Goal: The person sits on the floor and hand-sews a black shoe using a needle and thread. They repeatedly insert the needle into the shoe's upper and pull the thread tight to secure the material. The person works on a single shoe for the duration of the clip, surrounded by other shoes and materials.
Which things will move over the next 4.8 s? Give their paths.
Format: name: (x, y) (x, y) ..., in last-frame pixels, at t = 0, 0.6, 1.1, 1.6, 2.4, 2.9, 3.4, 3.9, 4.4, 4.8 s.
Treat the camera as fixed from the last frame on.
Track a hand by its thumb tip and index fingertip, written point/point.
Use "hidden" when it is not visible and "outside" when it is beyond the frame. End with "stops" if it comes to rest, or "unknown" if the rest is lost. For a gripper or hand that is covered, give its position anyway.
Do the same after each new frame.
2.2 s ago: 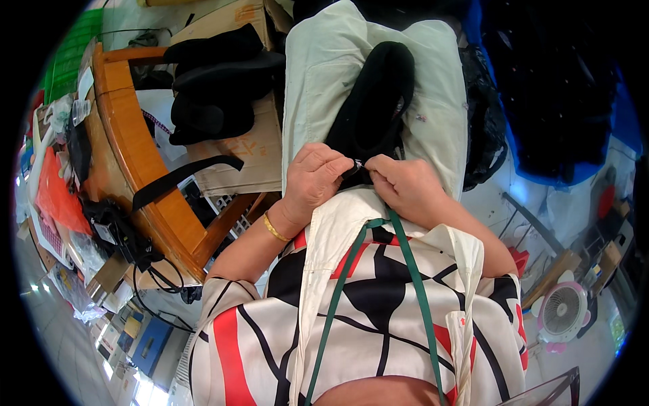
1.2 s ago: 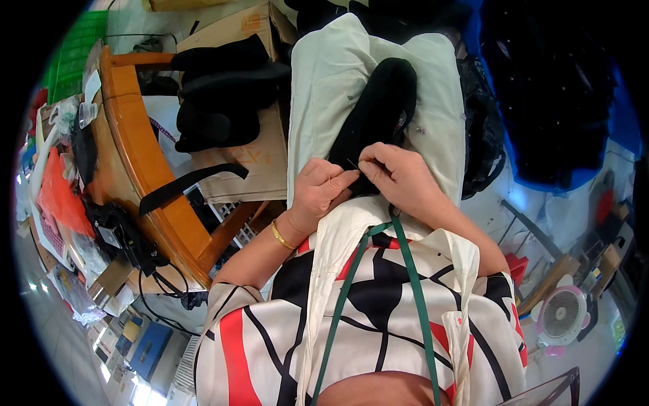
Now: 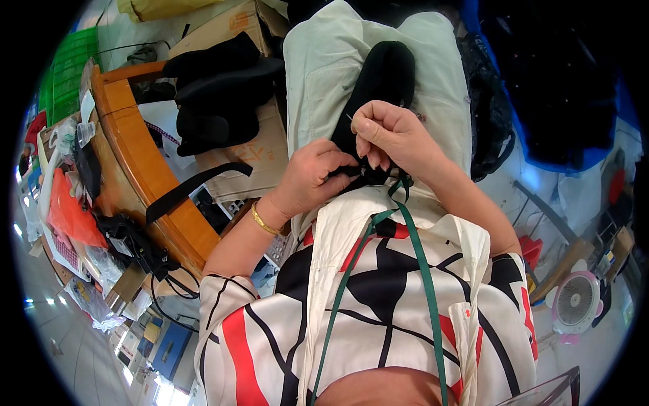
black fabric shoe: (377, 101) (377, 111) (377, 109) (378, 110) (371, 116) (332, 121) (349, 131) stops
sewing needle with thread: (351, 119) (374, 142) (380, 152) (381, 143) (369, 132) (322, 87) (336, 91) (346, 95) (354, 98) (356, 90)
left hand: (347, 179)/(352, 164) (349, 175)/(354, 165) (356, 174)/(357, 166) (356, 174)/(356, 165) (352, 190)/(327, 174) (265, 93)/(284, 66) (303, 65)/(284, 83) (318, 61)/(300, 90) (324, 66)/(310, 86) (325, 69)/(307, 82)
right hand: (356, 118)/(358, 133) (381, 165)/(380, 154) (380, 188)/(377, 170) (386, 173)/(381, 164) (388, 154)/(386, 147) (348, 117)/(346, 108) (336, 114)/(353, 112) (340, 105)/(360, 112) (349, 111)/(366, 118) (358, 109)/(362, 112)

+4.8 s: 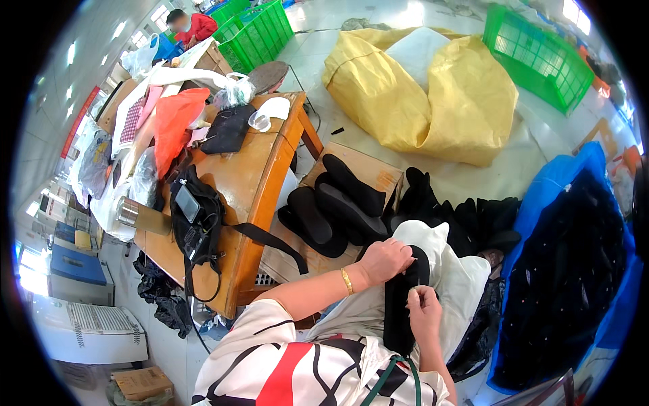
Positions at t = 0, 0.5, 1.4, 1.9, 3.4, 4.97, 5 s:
sewing needle with thread: (419, 282) (415, 280) (409, 276) (403, 277) (399, 267) hidden hidden
left hand: (415, 260)/(401, 259) (433, 287)/(410, 268) (402, 265)/(397, 267) (400, 266)/(394, 268) (399, 265)/(397, 271) (407, 273)/(398, 269) (407, 273)/(398, 269)
right hand: (412, 293)/(412, 296) (420, 306)/(418, 305) (410, 287)/(412, 287) (407, 287)/(407, 285) (405, 282)/(406, 280) (430, 257)/(425, 264) (432, 257)/(426, 263)

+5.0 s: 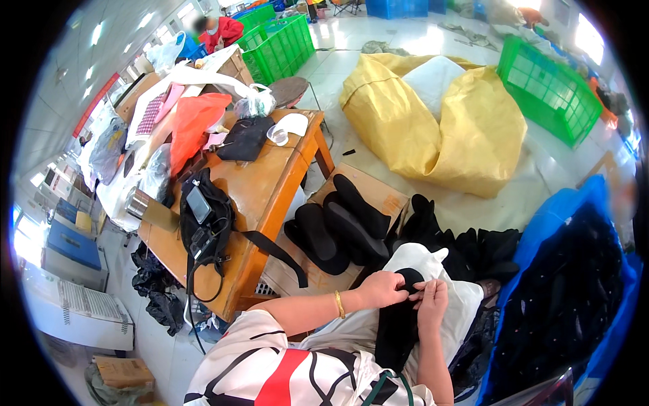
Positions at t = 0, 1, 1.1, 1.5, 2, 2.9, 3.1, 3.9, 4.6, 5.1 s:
small thread snips: hidden hidden hidden hidden hidden hidden (409, 354) (421, 312) (422, 305) (420, 306)
left hand: (406, 295)/(398, 290) (407, 292)/(381, 296) (412, 290)/(389, 294) (409, 279)/(393, 286) (408, 282)/(387, 284) (403, 290)/(404, 282) (408, 282)/(404, 279) (409, 290)/(411, 288) stops
right hand: (432, 281)/(426, 287) (416, 302)/(421, 297) (414, 302)/(420, 300) (416, 298)/(423, 302) (414, 306)/(420, 314) (431, 337)/(431, 337) (412, 355)/(414, 356) (419, 317)/(425, 321) (420, 305)/(425, 313) (417, 305)/(422, 312)

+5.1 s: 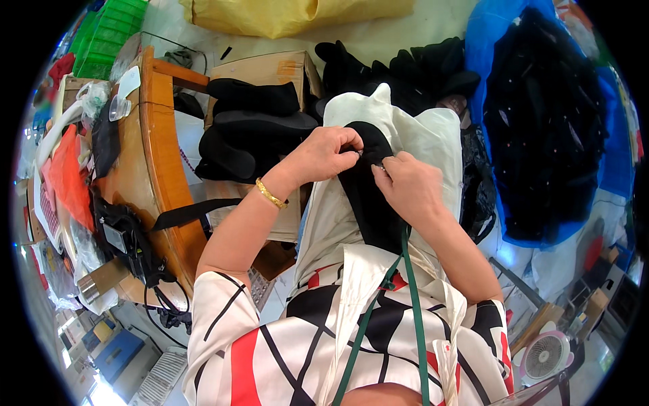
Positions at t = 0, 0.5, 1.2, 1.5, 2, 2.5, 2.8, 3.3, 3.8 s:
small thread snips: (382, 167) (383, 167) (382, 173) (406, 195) hidden hidden hidden hidden hidden
left hand: (355, 156)/(357, 153) (356, 157)/(357, 155) (353, 159)/(353, 151) (353, 163)/(352, 151) (352, 151)/(339, 153) (346, 148)/(342, 144) (352, 157)/(347, 151) (359, 169)/(354, 162) (355, 147)/(348, 152)
right hand: (378, 169)/(390, 174) (379, 170)/(391, 175) (375, 177)/(388, 177) (402, 171)/(409, 167) (374, 168)/(379, 167) (382, 184)/(385, 183) (389, 187)/(391, 184) (390, 173)/(395, 172) (379, 168)/(396, 181)

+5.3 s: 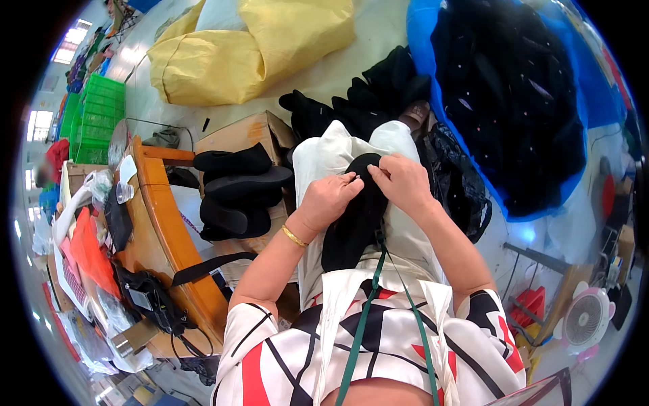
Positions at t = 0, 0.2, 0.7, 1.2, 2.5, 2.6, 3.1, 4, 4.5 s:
black fabric shoe: (355, 213) (354, 214) (348, 225) (356, 232) (324, 254) (324, 254) (324, 254) (325, 256) (340, 252)
small thread snips: hidden hidden hidden hidden (353, 221) (353, 221) (350, 221) (367, 240) hidden
left hand: (353, 189)/(358, 181) (349, 186)/(360, 172) (350, 192)/(361, 179) (361, 200)/(367, 189) (329, 223)/(335, 210) (329, 223)/(335, 210) (330, 223)/(335, 212) (330, 227)/(328, 210) (346, 225)/(346, 209)
right hand: (373, 169)/(387, 176) (375, 176)/(390, 183) (371, 202)/(378, 209) (405, 190)/(414, 192) (361, 227)/(365, 219) (359, 226)/(364, 220) (354, 223)/(365, 224) (354, 218)/(359, 211) (369, 224)/(366, 226)

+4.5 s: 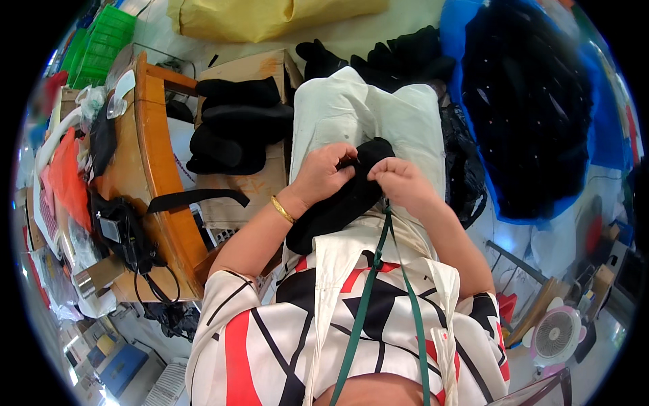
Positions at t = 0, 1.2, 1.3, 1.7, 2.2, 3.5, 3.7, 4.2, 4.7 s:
black fabric shoe: (341, 199) (355, 203) (356, 201) (349, 205) (349, 204) (347, 203) (346, 203) (351, 201) (352, 201)
left hand: (352, 172)/(356, 154) (371, 167)/(376, 158) (377, 167)/(372, 162) (373, 173)/(365, 175) (370, 171)/(365, 172) (369, 166)/(367, 167) (370, 167)/(365, 167) (363, 167)/(363, 159) (370, 170)/(369, 160)
right hand: (377, 175)/(374, 177) (429, 191)/(433, 194) (419, 191)/(423, 192) (388, 170)/(386, 174) (391, 179)/(388, 176) (370, 171)/(372, 167) (378, 166)/(379, 165) (397, 161)/(399, 159) (398, 164)/(400, 163)

